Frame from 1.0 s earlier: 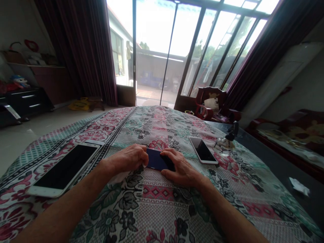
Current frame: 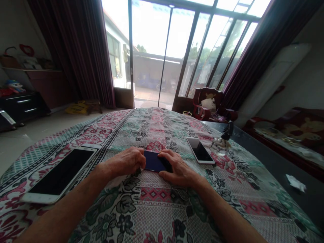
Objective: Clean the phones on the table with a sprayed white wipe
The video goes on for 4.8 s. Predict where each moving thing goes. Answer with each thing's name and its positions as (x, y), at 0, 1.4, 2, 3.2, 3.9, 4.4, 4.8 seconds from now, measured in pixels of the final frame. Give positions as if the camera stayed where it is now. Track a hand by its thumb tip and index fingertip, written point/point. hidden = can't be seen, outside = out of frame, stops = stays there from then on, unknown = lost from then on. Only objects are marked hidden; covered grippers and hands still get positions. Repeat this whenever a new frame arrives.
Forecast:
white wipe: (116, 181) (111, 182) (110, 181) (119, 185) (112, 181) (120, 172) (115, 178)
left hand: (139, 163)/(142, 171) (137, 165)/(141, 166) (134, 165)/(136, 170) (145, 164)/(146, 170) (138, 164)/(139, 169) (139, 149)/(139, 154) (135, 153)/(138, 156)

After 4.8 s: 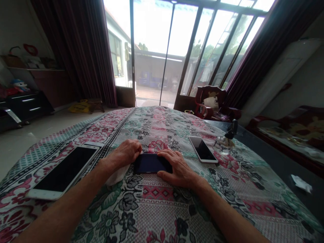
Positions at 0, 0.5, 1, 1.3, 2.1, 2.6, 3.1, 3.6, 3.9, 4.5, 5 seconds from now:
white wipe: (118, 175) (115, 178) (122, 174) (124, 175) (122, 173) (120, 175) (112, 180) (116, 179) (118, 180) (116, 183) (115, 181)
left hand: (138, 151)/(140, 154) (140, 160)/(140, 164) (142, 151)/(144, 154) (143, 152)/(145, 154) (141, 153)/(144, 155) (144, 152)/(143, 153) (138, 161)/(140, 163) (143, 158)/(142, 162) (144, 158)/(144, 162) (145, 163)/(144, 166) (144, 160)/(143, 163)
right hand: (160, 174)/(157, 156) (159, 175)/(157, 156) (159, 174)/(158, 157) (159, 173)/(159, 156) (164, 173)/(158, 155) (170, 175)/(164, 154) (171, 177)/(163, 156) (169, 177)/(163, 157) (169, 177)/(162, 157) (168, 177)/(162, 157) (165, 177)/(162, 157)

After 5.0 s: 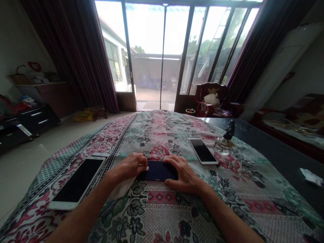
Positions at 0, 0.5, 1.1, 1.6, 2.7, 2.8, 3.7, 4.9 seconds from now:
white wipe: (122, 188) (128, 185) (121, 186) (122, 186) (132, 186) (137, 187) (142, 188) (145, 185)
dark blue phone: (157, 171) (159, 171) (154, 171) (152, 171) (152, 171) (154, 171) (145, 170) (144, 169)
left hand: (147, 166)/(147, 170) (144, 157)/(145, 161) (137, 158)/(139, 161) (140, 159)/(142, 163) (149, 158)/(149, 164) (154, 159)/(153, 164) (162, 162)/(161, 167) (163, 160)/(162, 166)
right hand: (168, 182)/(163, 163) (169, 184)/(164, 161) (174, 182)/(167, 160) (171, 183)/(166, 161) (166, 183)/(166, 169) (166, 183)/(167, 169) (165, 184)/(169, 174) (164, 182)/(172, 175)

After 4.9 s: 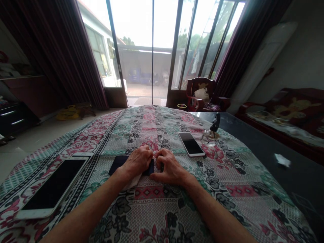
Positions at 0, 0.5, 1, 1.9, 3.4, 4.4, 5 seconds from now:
white wipe: (133, 182) (120, 196) (118, 192) (117, 186) (125, 186) (122, 186) (126, 197)
left hand: (151, 156)/(150, 161) (144, 166)/(145, 172) (142, 165)/(143, 167) (141, 160)/(140, 166) (146, 159)/(144, 166) (142, 159)/(140, 166) (144, 162)/(144, 166)

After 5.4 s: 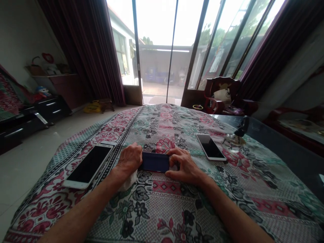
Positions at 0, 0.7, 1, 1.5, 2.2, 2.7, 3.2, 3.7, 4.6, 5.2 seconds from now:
white wipe: (130, 181) (126, 191) (150, 194) (128, 192) (145, 191) (128, 188) (139, 188) (132, 188) (144, 188) (140, 189)
left hand: (141, 150)/(141, 155) (136, 155)/(136, 159) (159, 159)/(159, 163) (139, 157)/(140, 161) (155, 159)/(156, 162) (138, 156)/(138, 159) (149, 156)/(150, 159) (142, 155)/(142, 159) (154, 157)/(155, 161) (150, 157)/(151, 161)

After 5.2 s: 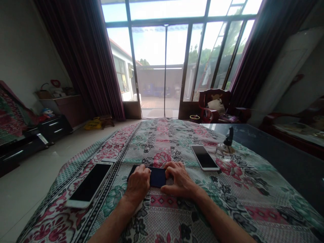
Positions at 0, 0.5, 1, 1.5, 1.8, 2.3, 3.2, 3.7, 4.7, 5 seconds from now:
white wipe: (139, 205) (141, 203) (144, 205) (128, 196) (130, 203) (141, 207) (133, 196) (130, 197) (136, 202) (131, 198)
left hand: (147, 172)/(149, 175) (156, 172)/(156, 177) (155, 173)/(157, 177) (137, 165)/(138, 168) (139, 168)/(140, 172) (156, 179)/(160, 179) (142, 168)/(146, 169) (140, 168)/(144, 170) (149, 173)/(154, 174) (143, 171)/(148, 172)

